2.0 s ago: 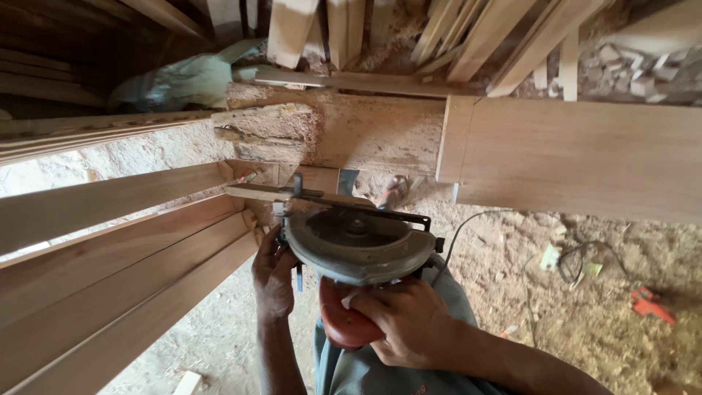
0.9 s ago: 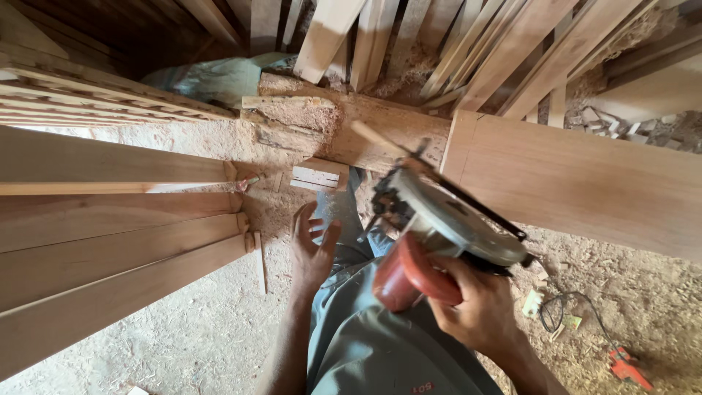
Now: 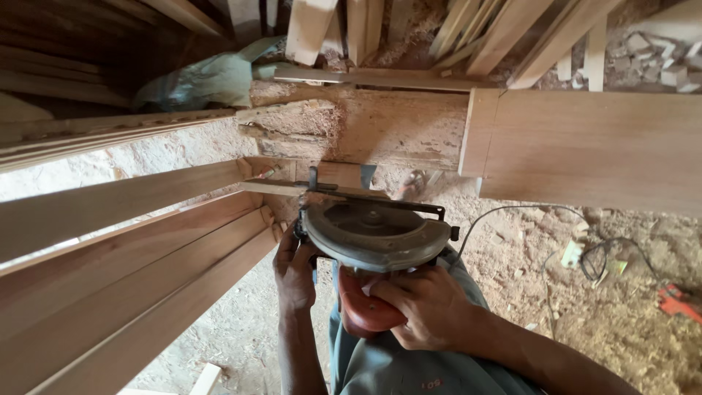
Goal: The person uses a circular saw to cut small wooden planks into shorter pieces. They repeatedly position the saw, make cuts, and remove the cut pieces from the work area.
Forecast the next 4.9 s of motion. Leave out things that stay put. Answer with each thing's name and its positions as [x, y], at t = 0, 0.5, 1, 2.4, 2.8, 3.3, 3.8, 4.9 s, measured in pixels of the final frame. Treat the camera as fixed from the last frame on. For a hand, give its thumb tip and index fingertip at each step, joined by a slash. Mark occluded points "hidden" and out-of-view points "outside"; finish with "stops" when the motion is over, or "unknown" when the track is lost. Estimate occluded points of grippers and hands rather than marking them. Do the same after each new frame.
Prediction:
circular saw with red handle: [371, 244] [354, 240] [345, 240] [416, 259] [389, 243] [370, 245] [359, 242] [295, 262]
left hand: [313, 243]/[308, 216] [295, 239]/[291, 215] [288, 238]/[284, 214] [341, 244]/[322, 216] [330, 245]/[319, 213] [309, 248]/[301, 221] [300, 248]/[290, 221] [236, 265]/[222, 234]
right hand: [388, 316]/[374, 294] [367, 315]/[349, 286] [358, 310]/[337, 284] [413, 322]/[403, 294] [406, 311]/[393, 289] [391, 316]/[376, 294] [382, 313]/[364, 290] [331, 336]/[300, 305]

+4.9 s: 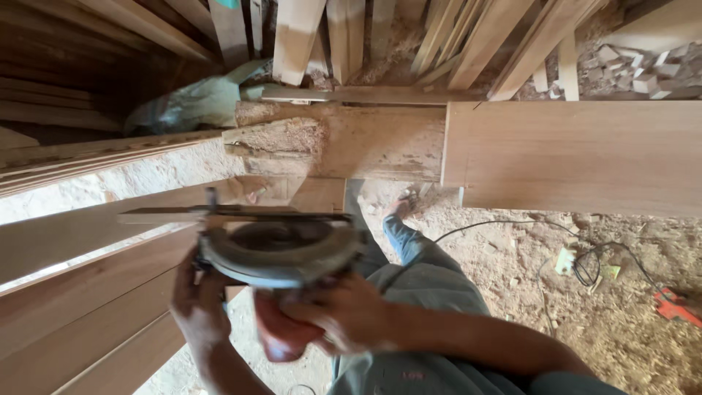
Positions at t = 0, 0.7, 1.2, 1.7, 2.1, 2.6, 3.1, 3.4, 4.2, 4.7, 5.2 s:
circular saw with red handle: [280, 263] [525, 254] [520, 244] [510, 238] [407, 246] [378, 232] [364, 231] [359, 231] [344, 231] [313, 236] [482, 226]
short wooden plank with slotted ends: [318, 194] [302, 183] [332, 183] [307, 175] [320, 180] stops
left hand: [220, 269]/[206, 239] [311, 167]/[324, 164] [319, 167]/[321, 171] [282, 159]/[288, 164] [302, 236]/[302, 208] [318, 237]/[307, 211] [302, 240]/[291, 218] [298, 240]/[287, 219] [283, 244]/[269, 222] [256, 248]/[235, 230] [463, 249]/[486, 200]
right hand: [317, 336]/[285, 306] [500, 302]/[493, 280] [498, 299]/[489, 277] [494, 298]/[489, 269] [423, 310]/[407, 285] [403, 289]/[390, 274] [397, 294]/[378, 276] [393, 294]/[374, 276] [375, 291]/[359, 274] [342, 300]/[311, 268] [461, 277]/[449, 259]

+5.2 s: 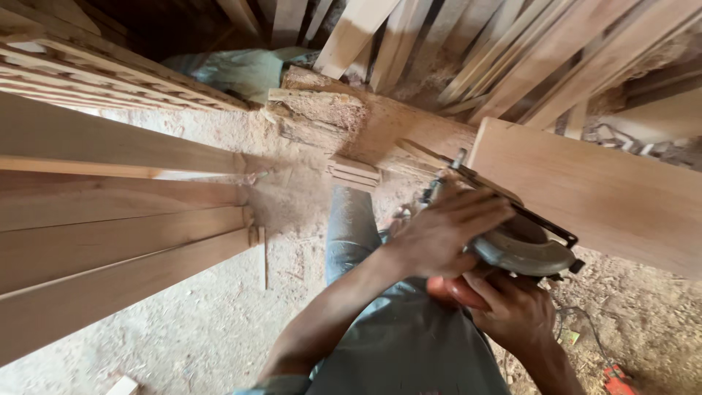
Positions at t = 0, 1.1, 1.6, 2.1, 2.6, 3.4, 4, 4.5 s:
circular saw with red handle: [499, 239] [589, 330] [558, 366] [534, 335] [518, 344] [532, 340] [537, 355] [544, 357]
short wooden plank with slotted ends: [354, 172] [363, 173] [373, 207] [318, 167] [316, 147] [278, 199] [361, 171] [364, 173]
left hand: [476, 258]/[512, 212] [344, 169]/[385, 172] [347, 194]/[362, 176] [332, 173]/[342, 158] [321, 130]/[316, 134] [304, 193]/[250, 190] [380, 169]/[336, 164] [395, 183]/[342, 166]
right hand: [467, 287]/[461, 266] [536, 349]/[562, 310] [551, 362]/[557, 356] [538, 338]/[541, 334] [518, 344]/[522, 340] [530, 344]/[539, 334] [534, 358]/[545, 345] [533, 356]/[559, 343]

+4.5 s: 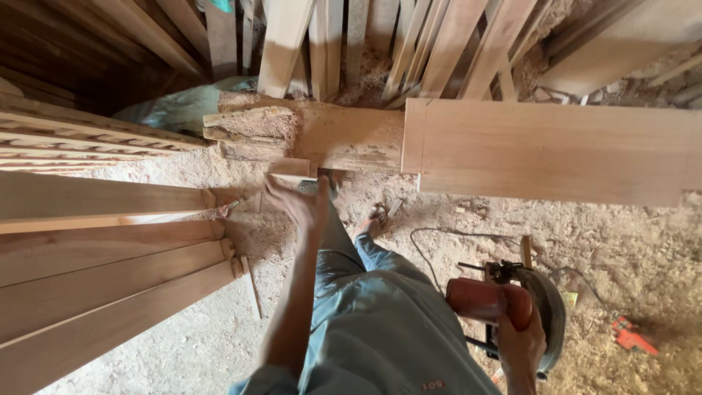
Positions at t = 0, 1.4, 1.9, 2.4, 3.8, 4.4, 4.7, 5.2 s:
circular saw with red handle: [513, 313] [338, 206] [330, 197] [320, 196] [292, 196] [290, 174] [378, 168] [342, 197]
short wooden plank with slotted ends: [291, 170] hidden hidden hidden [307, 179] stops
left hand: [326, 174]/[271, 169] [291, 208]/[271, 192] [282, 204]/[275, 184] [273, 206]/[267, 189] [242, 202]/[238, 185] [224, 211]/[210, 196] [287, 216]/[276, 199] [292, 205]/[282, 187]
right hand: [502, 314]/[526, 296] [350, 244]/[327, 215] [345, 237]/[340, 219] [326, 234]/[319, 217] [299, 244]/[283, 217] [286, 220]/[275, 206] [369, 220]/[365, 197] [357, 239]/[344, 219]

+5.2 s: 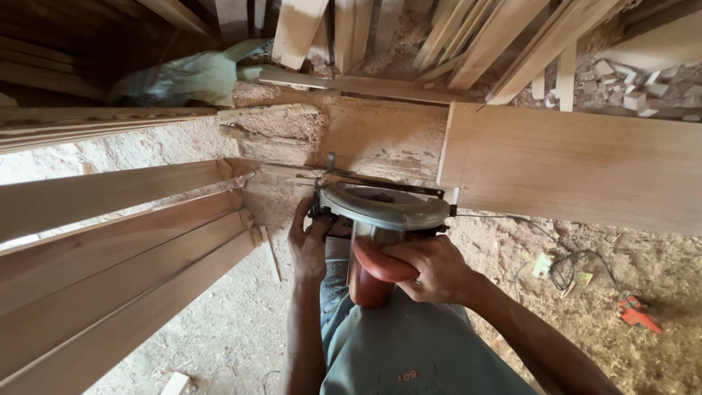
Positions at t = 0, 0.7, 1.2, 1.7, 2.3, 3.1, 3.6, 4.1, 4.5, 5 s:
circular saw with red handle: [381, 219] [362, 217] [348, 216] [338, 219] [379, 236] [520, 261] [523, 266] [504, 255] [404, 230] [378, 223]
short wooden plank with slotted ends: [334, 176] [334, 176] [334, 176] [334, 176] [337, 182] [342, 191] [325, 167] [321, 169] [319, 176] [319, 176]
left hand: [324, 221]/[311, 196] [308, 222]/[300, 198] [295, 221]/[284, 198] [285, 223]/[272, 199] [270, 217]/[277, 205] [325, 194]/[331, 198] [308, 156]/[311, 164] [291, 151]/[299, 161] [338, 222]/[317, 193] [322, 221]/[311, 195]
right hand: [398, 275]/[385, 253] [382, 277]/[368, 255] [368, 272]/[354, 252] [359, 269]/[347, 251] [386, 300]/[376, 274] [497, 311]/[484, 285] [499, 311]/[488, 287] [485, 292]/[482, 270] [413, 291]/[408, 273] [390, 275]/[387, 258]

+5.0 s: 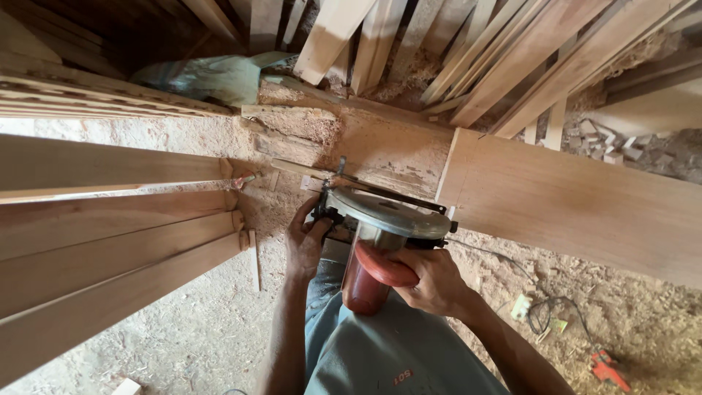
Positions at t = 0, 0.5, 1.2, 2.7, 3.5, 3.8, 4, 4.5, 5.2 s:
circular saw with red handle: [382, 228] [377, 223] [367, 223] [413, 210] [402, 230] [395, 228] [392, 228] [378, 224] [362, 225]
left hand: [328, 221]/[320, 196] [320, 218]/[315, 197] [309, 217]/[305, 199] [275, 226]/[266, 209] [346, 224]/[338, 199] [340, 225]/[331, 202] [338, 225]/[330, 200] [323, 225]/[318, 202] [306, 224]/[300, 199]
right hand: [390, 277]/[389, 260] [382, 277]/[376, 256] [371, 281]/[364, 257] [402, 261]/[397, 242] [414, 283]/[405, 260] [414, 282]/[405, 263] [411, 280]/[404, 264] [399, 282]/[387, 260] [379, 276]/[371, 259]

